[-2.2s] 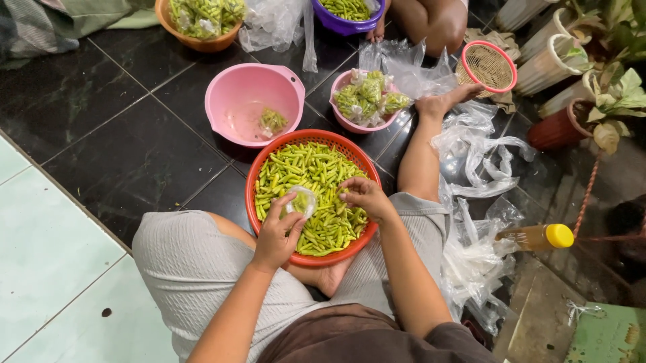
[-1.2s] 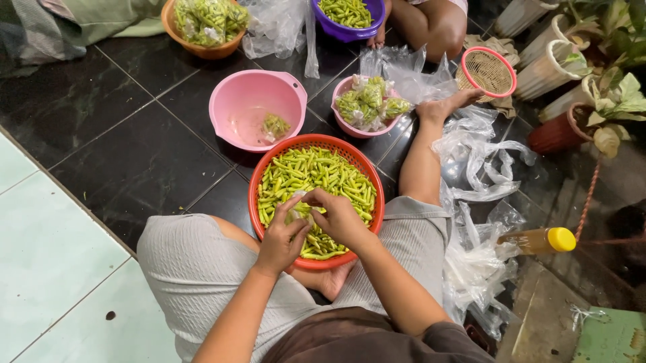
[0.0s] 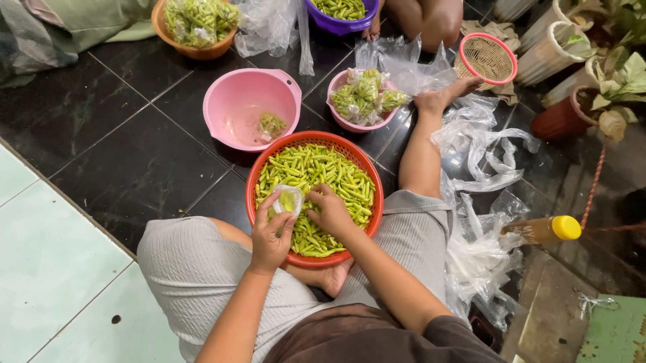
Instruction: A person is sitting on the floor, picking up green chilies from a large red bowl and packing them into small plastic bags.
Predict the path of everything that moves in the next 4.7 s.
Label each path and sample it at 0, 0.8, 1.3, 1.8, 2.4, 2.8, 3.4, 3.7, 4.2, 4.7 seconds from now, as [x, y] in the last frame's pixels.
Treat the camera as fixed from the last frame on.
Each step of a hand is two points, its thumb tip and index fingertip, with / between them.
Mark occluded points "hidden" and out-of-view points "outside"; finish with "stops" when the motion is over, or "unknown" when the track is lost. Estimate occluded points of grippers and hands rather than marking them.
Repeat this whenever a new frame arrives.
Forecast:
left hand: [294, 216]/[295, 218] [298, 218]/[297, 221] [301, 218]/[299, 220] [306, 223]/[305, 222] [284, 210]/[284, 214] [285, 209]/[285, 210] [295, 220]/[293, 220] [299, 224]/[298, 222] stops
right hand: [310, 212]/[306, 201] [327, 194]/[326, 182] [324, 196]/[319, 181] [302, 213]/[296, 204] [306, 198]/[304, 186] [301, 214]/[299, 204] [320, 192]/[319, 184] [296, 209]/[294, 199] [302, 213]/[299, 205] [300, 212]/[296, 198]

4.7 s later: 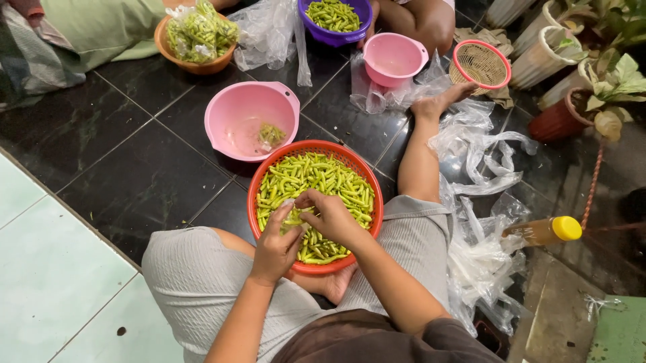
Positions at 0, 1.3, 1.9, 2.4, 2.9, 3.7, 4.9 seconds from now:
small clear plastic bag of green chilies: [292, 218] [290, 225] [308, 272] [320, 259] [306, 224] [318, 240] [320, 253]
left hand: [304, 230]/[303, 228] [285, 241]/[285, 194] [304, 279]/[319, 274] [313, 270]/[311, 262] [301, 239]/[291, 244] [305, 238]/[304, 227] [311, 249]/[318, 234]
right hand: [302, 219]/[298, 205] [292, 243]/[304, 238] [367, 199]/[361, 205] [360, 222]/[360, 195] [314, 237]/[317, 237] [319, 233]/[315, 230] [319, 238]/[313, 234]

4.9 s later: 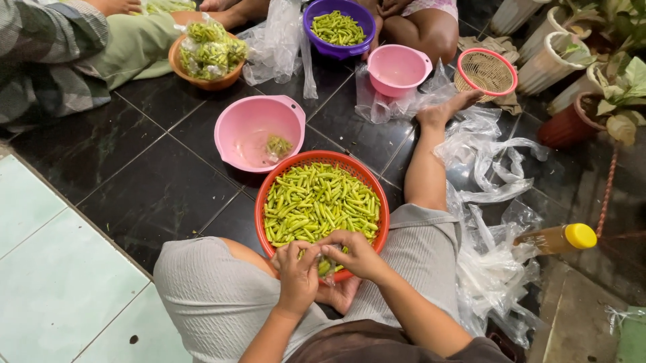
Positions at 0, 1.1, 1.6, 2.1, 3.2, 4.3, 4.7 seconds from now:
small clear plastic bag of green chilies: [325, 266] [324, 256] [327, 263] [306, 259] [258, 153] stops
left hand: [317, 262]/[324, 247] [311, 254]/[310, 241] [319, 257]/[318, 248] [298, 249]/[297, 245] [285, 240]/[288, 236] [332, 248]/[308, 232] [322, 248]/[320, 241]
right hand: [324, 251]/[318, 247] [323, 251]/[326, 228] [322, 247]/[324, 238] [303, 252]/[305, 253] [454, 212]/[457, 212] [331, 229]/[335, 220] [318, 239]/[319, 234]

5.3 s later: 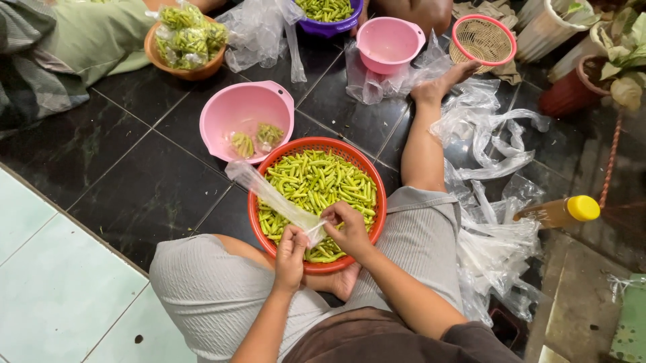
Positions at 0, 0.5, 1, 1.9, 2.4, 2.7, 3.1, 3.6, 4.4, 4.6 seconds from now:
small clear plastic bag: [281, 205] [289, 203] [306, 219] [304, 222] [302, 218] [307, 227] [325, 217] [308, 216] [337, 247] [315, 222]
left hand: [304, 233]/[305, 239] [315, 239]/[312, 247] [329, 249]/[323, 252] [291, 236]/[283, 224] [317, 243]/[321, 238] [327, 261]/[328, 247] [323, 239]/[320, 228] [305, 230]/[308, 232] [329, 268]/[336, 259] [317, 241]/[317, 241]
right hand: [323, 223]/[323, 216] [321, 231]/[319, 220] [325, 224]/[326, 212] [310, 244]/[308, 229] [321, 239]/[321, 233] [342, 230]/[335, 227] [338, 205]/[337, 197] [325, 230]/[314, 234] [350, 241]/[336, 238] [336, 197]/[331, 189]

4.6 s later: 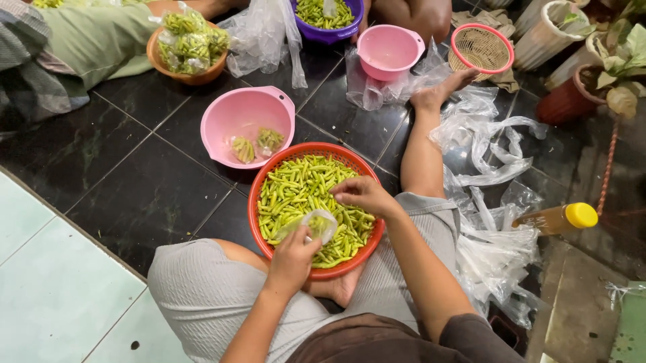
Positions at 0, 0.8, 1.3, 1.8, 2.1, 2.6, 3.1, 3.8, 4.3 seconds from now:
small clear plastic bag: [316, 227] [304, 216] [302, 217] [300, 213] [299, 213] [307, 217] [309, 218] [308, 222] [305, 215]
left hand: [318, 246]/[318, 246] [312, 234]/[305, 231] [316, 236]/[310, 233] [311, 231]/[307, 232] [311, 231]/[307, 231] [316, 233]/[312, 234] [318, 234]/[312, 235] [321, 236]/[315, 236] [315, 232]/[311, 234]
right hand: [337, 202]/[332, 194] [338, 191]/[336, 179] [313, 227]/[304, 210] [333, 237]/[334, 203] [330, 228]/[325, 204] [336, 219]/[337, 205] [337, 205]/[333, 195] [311, 219]/[306, 203] [341, 230]/[346, 214]

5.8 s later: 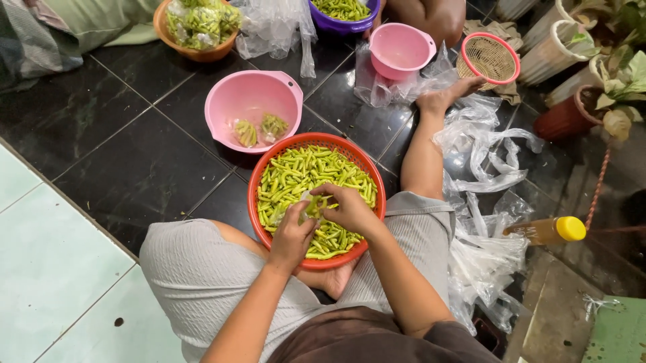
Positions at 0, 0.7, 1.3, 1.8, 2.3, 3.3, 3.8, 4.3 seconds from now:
right hand: [323, 213]/[314, 192] [316, 210]/[316, 207] [324, 209]/[324, 189] [324, 207]/[319, 194] [324, 208]/[322, 198] [321, 212]/[310, 190] [331, 191]/[328, 175] [325, 198]/[322, 192]

